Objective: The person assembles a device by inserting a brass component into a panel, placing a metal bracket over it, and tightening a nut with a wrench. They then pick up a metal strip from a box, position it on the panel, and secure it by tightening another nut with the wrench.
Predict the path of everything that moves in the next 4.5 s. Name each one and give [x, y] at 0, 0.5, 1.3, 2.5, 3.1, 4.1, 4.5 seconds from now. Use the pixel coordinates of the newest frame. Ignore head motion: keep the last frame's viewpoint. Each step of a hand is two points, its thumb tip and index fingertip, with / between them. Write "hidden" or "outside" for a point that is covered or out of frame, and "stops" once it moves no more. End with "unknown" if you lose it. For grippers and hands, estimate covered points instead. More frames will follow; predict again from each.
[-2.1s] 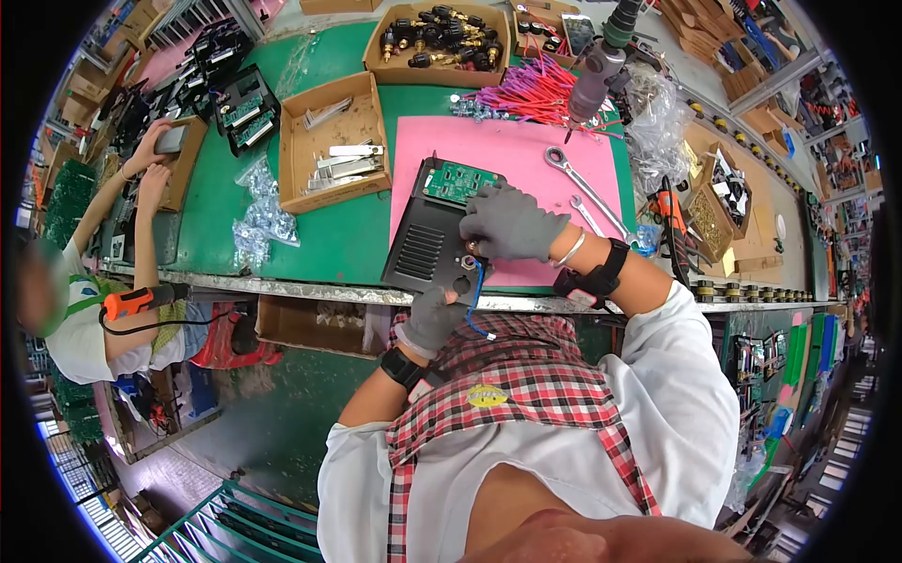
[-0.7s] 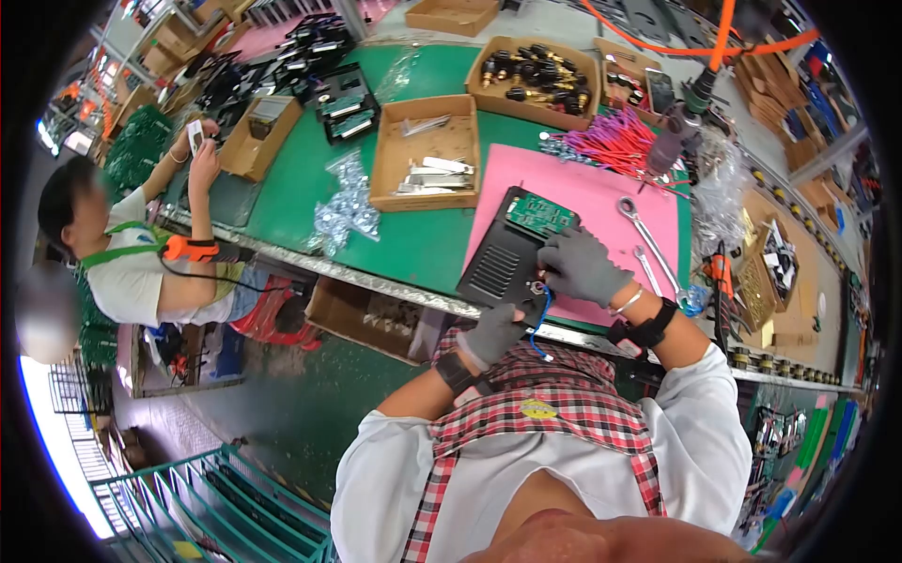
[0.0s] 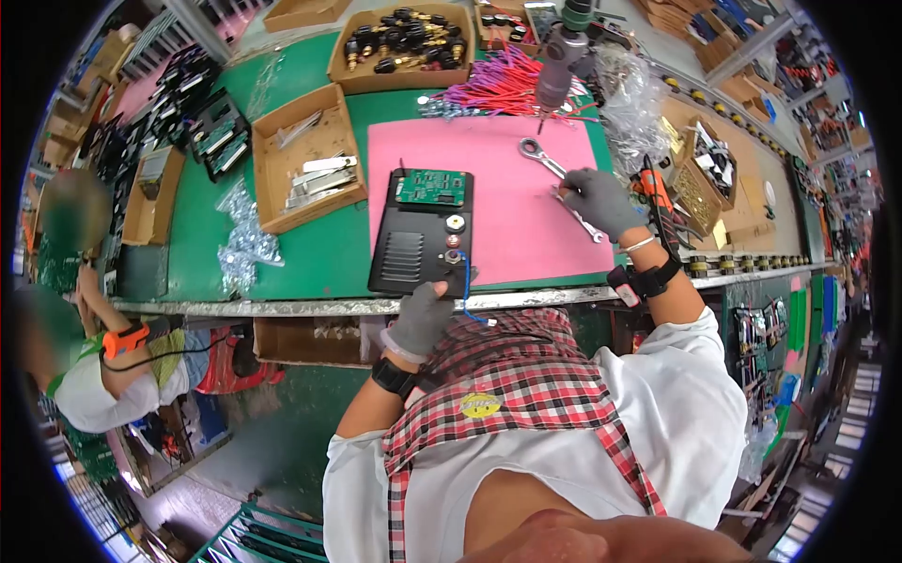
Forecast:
black panel with green circuit board: [423, 234] [426, 234] [434, 221] [424, 200] [413, 200] [410, 198] [418, 200]
small open-end wrench: [581, 218] [574, 212] [499, 221] [499, 223] [493, 201] [496, 211] [490, 226]
left hand: [445, 289]/[456, 267] [388, 274]/[416, 257] [403, 247]/[411, 224] [401, 248]/[394, 228] [394, 247]/[388, 218] [395, 259]/[388, 229] [413, 258]/[407, 237]
right hand: [560, 195]/[561, 190] [573, 217]/[577, 206] [501, 226]/[503, 212] [497, 223]/[495, 229] [504, 203]/[511, 191] [499, 214]/[497, 208] [487, 228]/[478, 229]

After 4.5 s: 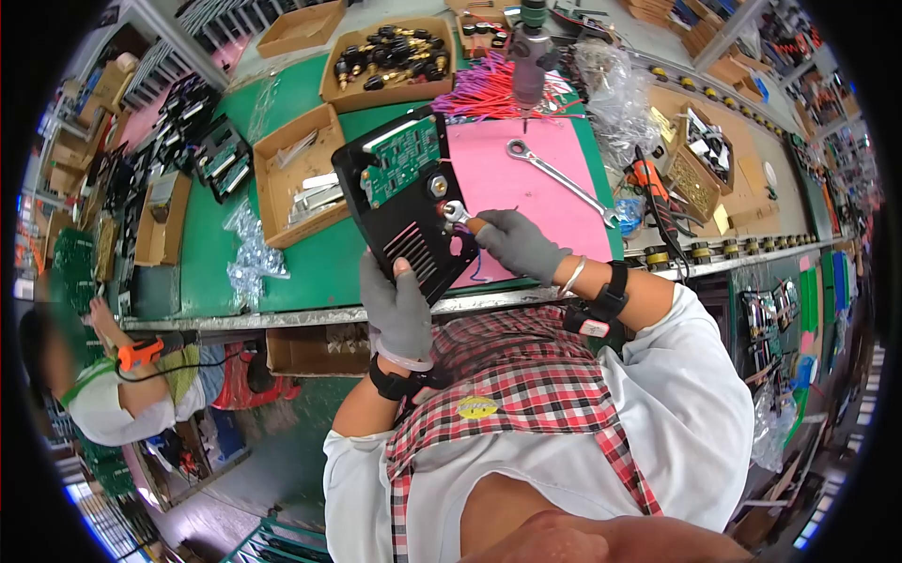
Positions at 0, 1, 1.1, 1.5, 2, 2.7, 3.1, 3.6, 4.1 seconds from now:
black panel with green circuit board: [406, 205] [442, 224] stops
small open-end wrench: [478, 225] hidden hidden hidden [533, 198] [493, 197] [468, 224] [466, 223] [484, 220]
red wire with ring terminal: hidden [559, 115] [571, 116] [524, 155] [441, 229] [396, 258] stops
left hand: [402, 259]/[396, 240] [404, 258]/[393, 249] [399, 253]/[390, 239] [454, 266]/[463, 242] [450, 232]/[447, 229] [451, 236]/[451, 229] [450, 237]/[445, 232] [447, 236]/[443, 235] [451, 235]/[448, 230]
right hand: [476, 228]/[470, 230] [572, 125]/[575, 121] [589, 121]/[590, 125] [599, 201]/[600, 199] [524, 207]/[525, 199] [495, 209]/[489, 202] [476, 225]/[469, 219] [462, 228]/[470, 216] [473, 220]/[475, 212]

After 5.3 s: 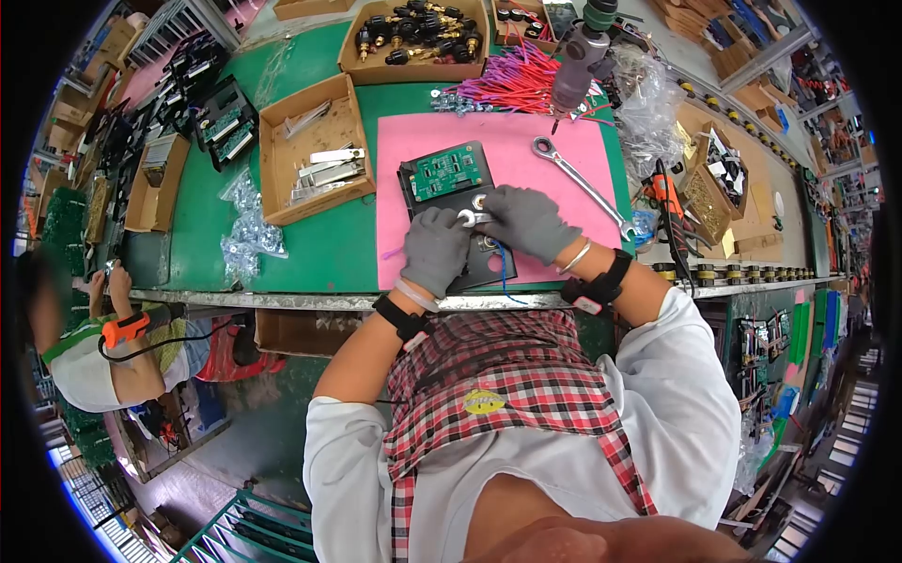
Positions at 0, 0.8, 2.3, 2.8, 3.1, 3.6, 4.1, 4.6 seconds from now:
right hand: [486, 225]/[487, 205] [487, 210]/[495, 199] [503, 217]/[513, 205] [505, 207]/[505, 196] [498, 206]/[493, 193] [503, 206]/[495, 189] [502, 218]/[515, 192] [508, 211]/[522, 192]

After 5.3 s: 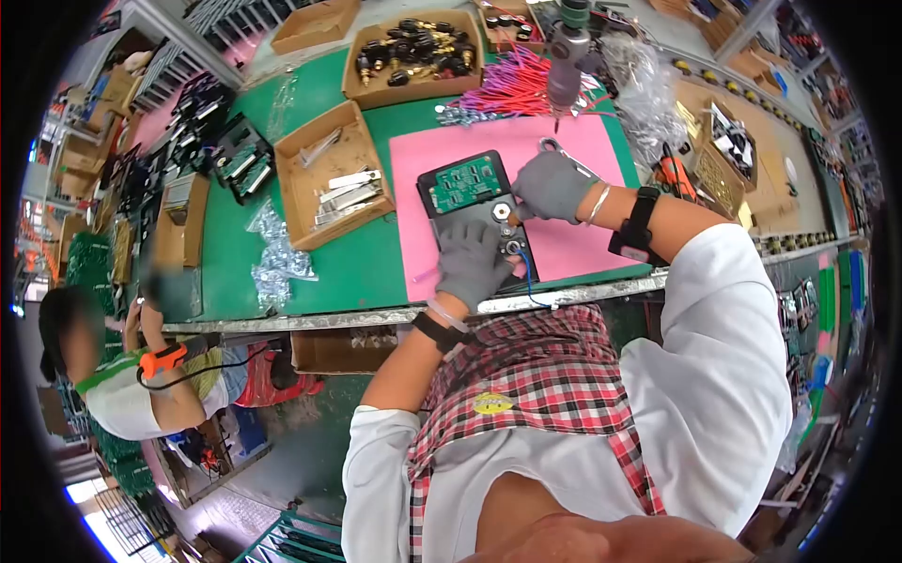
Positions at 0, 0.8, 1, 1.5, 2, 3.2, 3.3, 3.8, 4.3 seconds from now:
small open-end wrench: [523, 215] [569, 202] [565, 210] stops
red wire with ring terminal: [434, 269] [455, 257] stops
left hand: [512, 261]/[492, 233] [510, 258]/[488, 230] [505, 259]/[485, 228] [416, 99]/[408, 98] [436, 79]/[429, 75] [306, 179]/[307, 178] [299, 171]/[302, 169] [305, 164]/[303, 157] [312, 150]/[312, 140]
right hand: [524, 216]/[537, 197] [573, 209]/[571, 186] [573, 205]/[561, 183] [578, 218]/[569, 192] [575, 213]/[565, 188] [496, 144]/[492, 139] [479, 133]/[477, 130] [465, 121]/[461, 121] [502, 133]/[487, 117]

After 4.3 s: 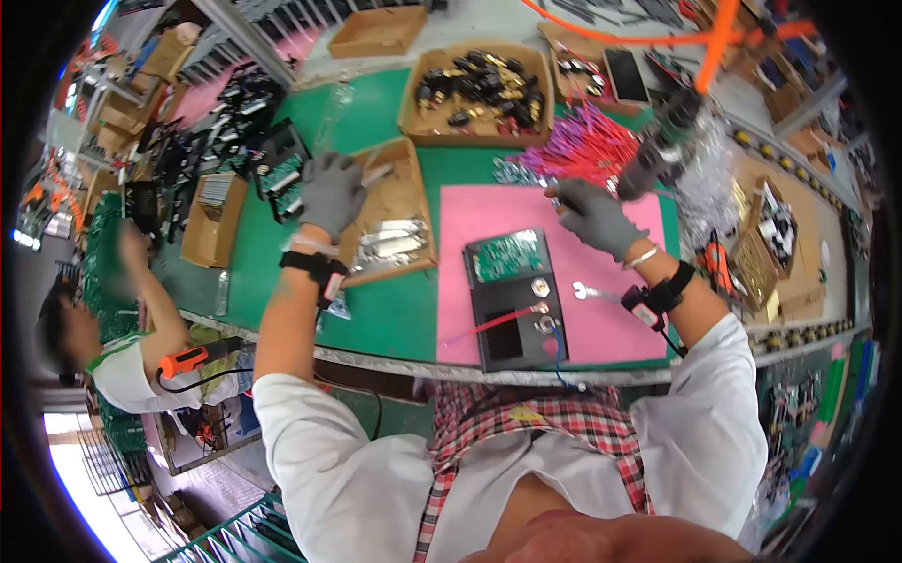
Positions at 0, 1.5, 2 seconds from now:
flat metal strip: [369, 176] [520, 288] [513, 289]
left hand: [361, 190]/[363, 180] [496, 304]/[514, 284] [497, 303]/[513, 286]
right hand: [561, 212]/[549, 191] [544, 291]/[542, 281] [533, 298]/[551, 280]

